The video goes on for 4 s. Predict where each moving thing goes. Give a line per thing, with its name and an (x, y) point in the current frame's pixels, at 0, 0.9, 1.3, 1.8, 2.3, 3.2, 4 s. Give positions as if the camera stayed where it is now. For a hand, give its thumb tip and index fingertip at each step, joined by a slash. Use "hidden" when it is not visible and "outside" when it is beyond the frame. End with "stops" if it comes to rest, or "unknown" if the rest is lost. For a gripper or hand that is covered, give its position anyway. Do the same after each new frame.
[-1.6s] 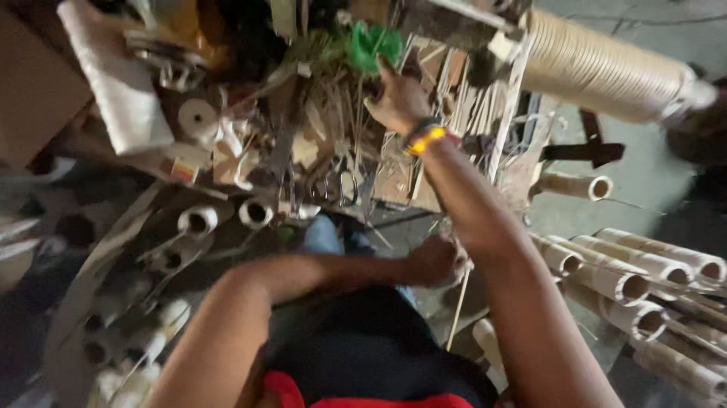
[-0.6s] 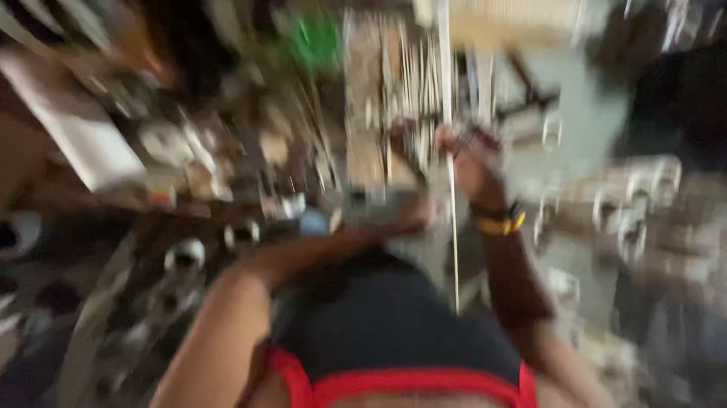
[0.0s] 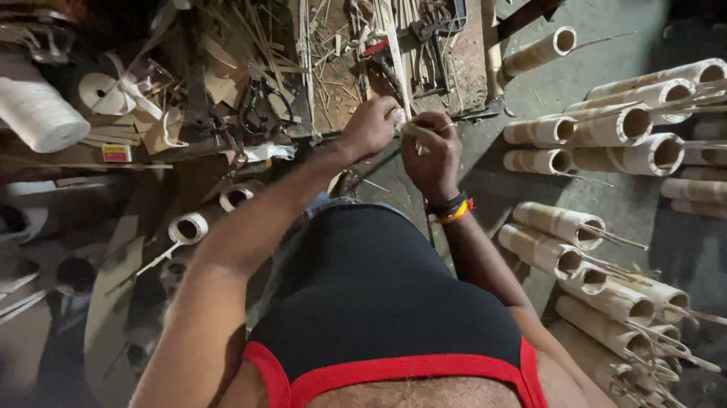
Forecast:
flat wire strip wrapped in paper and white tape: (406, 104) (404, 113) (400, 108) (402, 114) (397, 98) (387, 62) (354, 12)
left hand: (398, 111)/(396, 114) (405, 103)/(407, 112) (384, 101)/(384, 115) (287, 132)/(291, 138) (350, 103)/(345, 103) (374, 49)/(378, 64) outside
right hand: (407, 132)/(407, 123) (405, 114)/(401, 124) (415, 114)/(406, 130) (416, 119)/(401, 134) (403, 86)/(395, 90) (389, 18)/(379, 32) (353, 34)/(353, 51)

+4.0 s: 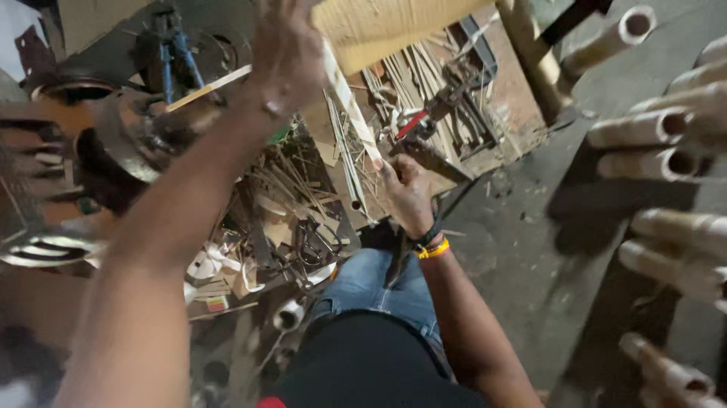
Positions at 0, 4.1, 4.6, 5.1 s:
flat wire strip wrapped in paper and white tape: (373, 153) (328, 82) (374, 157) (325, 86)
right hand: (378, 163)/(383, 175) (324, 52)/(342, 80) (329, 65)/(340, 77) (327, 78)/(337, 95)

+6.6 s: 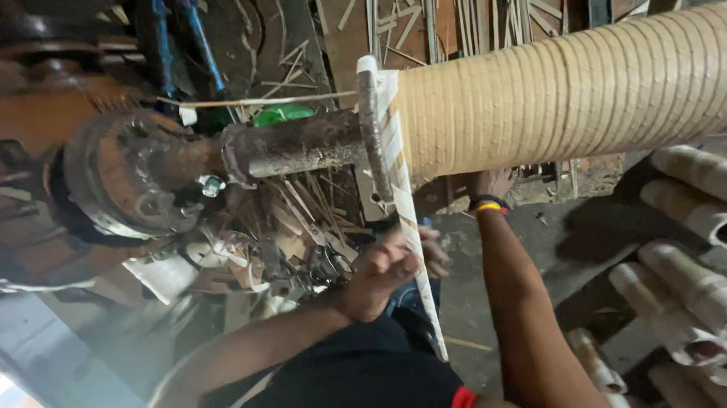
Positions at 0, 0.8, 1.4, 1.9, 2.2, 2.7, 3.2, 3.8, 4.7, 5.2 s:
flat wire strip wrapped in paper and white tape: (412, 236) (436, 230) (443, 232) (442, 233) (437, 228) (437, 228) (433, 230) (436, 228) (437, 222) (413, 254)
metal hammer: hidden (601, 180) (511, 53) (483, 103) outside outside (445, 10) (437, 50) (481, 140) (480, 164)
left hand: (408, 255)/(429, 244) (437, 236)/(440, 265) (443, 244)/(449, 272) (443, 244)/(450, 270) (438, 240)/(446, 267) (438, 245)/(446, 271) (438, 247)/(445, 274) (440, 246)/(448, 273) (437, 227)/(450, 256) (366, 243)/(363, 211)
right hand: (465, 160)/(487, 145) (613, 254)/(616, 210) (482, 132)/(484, 52) (503, 172)/(509, 107) (604, 67)/(614, 69) outside (542, 5)/(570, 8) (530, 111)/(516, 81) (511, 216)/(527, 177) (481, 199)/(488, 194)

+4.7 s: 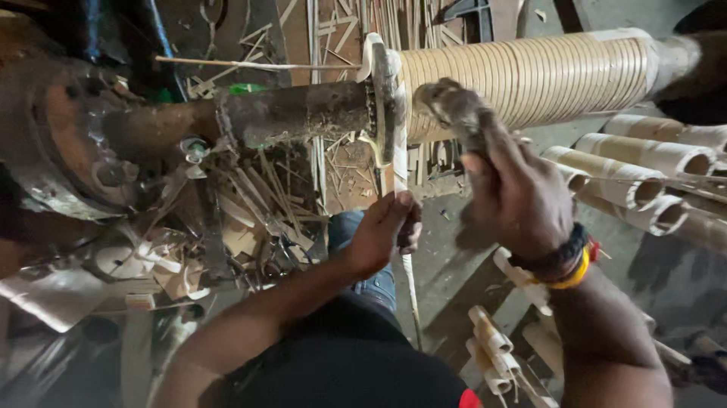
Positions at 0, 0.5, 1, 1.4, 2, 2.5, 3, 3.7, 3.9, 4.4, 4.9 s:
flat wire strip wrapped in paper and white tape: (401, 193) (400, 210) (400, 210) (396, 211) (404, 233) (415, 234) (400, 208) (391, 208) (393, 237) (390, 241) (387, 111)
metal hammer: (457, 110) (413, 156) hidden hidden hidden hidden hidden hidden hidden hidden hidden
left hand: (404, 195)/(414, 220) (369, 196)/(364, 170) (350, 154)/(375, 126) (355, 154)/(373, 123) unknown
right hand: (479, 167)/(489, 137) (415, 185)/(420, 181) (409, 156)/(399, 149) (386, 140)/(376, 139) (413, 128)/(415, 138) (429, 120)/(449, 116) (398, 130)/(392, 127) (388, 166)/(374, 176) (388, 183)/(374, 189) (387, 203)/(376, 222) (404, 185)/(388, 196)

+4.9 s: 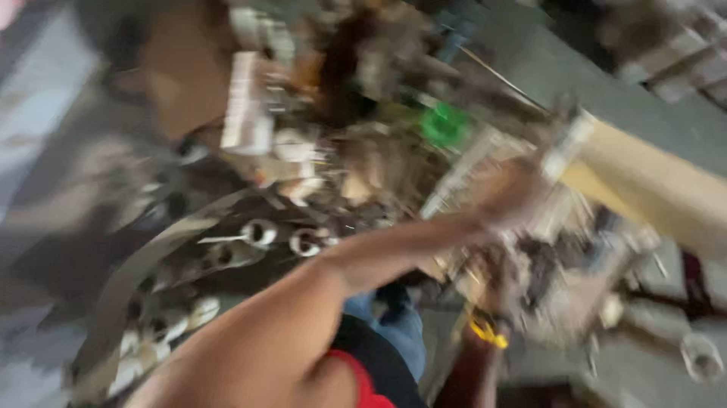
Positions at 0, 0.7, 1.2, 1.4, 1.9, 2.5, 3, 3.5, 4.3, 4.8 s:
flat wire strip wrapped in paper and white tape: (551, 170) (495, 254) (498, 248) (490, 256) (498, 249) (500, 248) (496, 250) (500, 236) (520, 225) (504, 240)
left hand: (541, 185)/(539, 141) (512, 219)/(532, 172) (527, 191)/(549, 150) (529, 190)/(555, 153) (531, 191)/(539, 152) (556, 177)/(571, 134) (542, 185)/(568, 139) (528, 181)/(537, 139) (363, 203)/(355, 172) (527, 197)/(533, 212)
right hand: (511, 249)/(490, 251) (499, 245)/(480, 257) (498, 245)/(477, 248) (497, 244)/(476, 248) (500, 245)/(475, 250) (504, 230)/(482, 236) (504, 230)/(480, 234) (504, 230)/(477, 237) (526, 215)/(526, 209) (532, 241)/(510, 247)

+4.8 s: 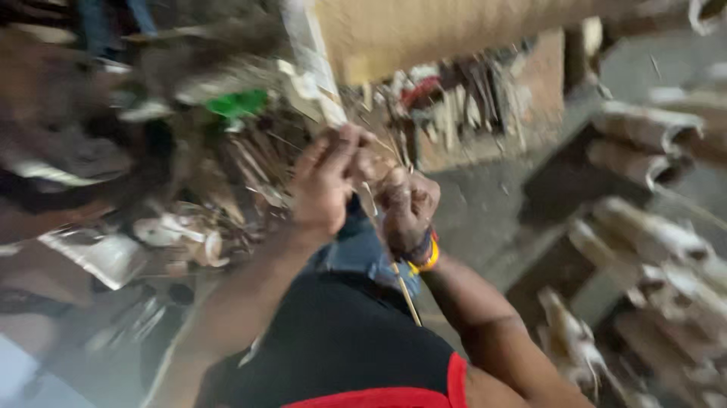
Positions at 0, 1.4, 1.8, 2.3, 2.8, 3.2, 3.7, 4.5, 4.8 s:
flat wire strip wrapped in paper and white tape: (366, 198) (418, 153) (428, 149) (435, 152) (429, 154) (425, 155) (408, 154) (399, 146) (385, 146)
metal hammer: hidden (492, 106) (379, 35) outside outside outside outside (343, 38) (446, 93)
left hand: (345, 135)/(368, 140) (367, 136)/(386, 152) (368, 135)/(386, 155) (373, 142)/(389, 156) (372, 141)/(390, 161) (371, 141)/(388, 156) (368, 145)/(383, 160) (366, 141)/(383, 152) (362, 139)/(381, 155)
right hand: (396, 168)/(384, 185) (498, 143)/(483, 135) (428, 79)/(422, 33) outside (379, 18)/outside (394, 31)/outside (396, 39)/outside (391, 97)/(346, 22) (462, 140)/(456, 114)

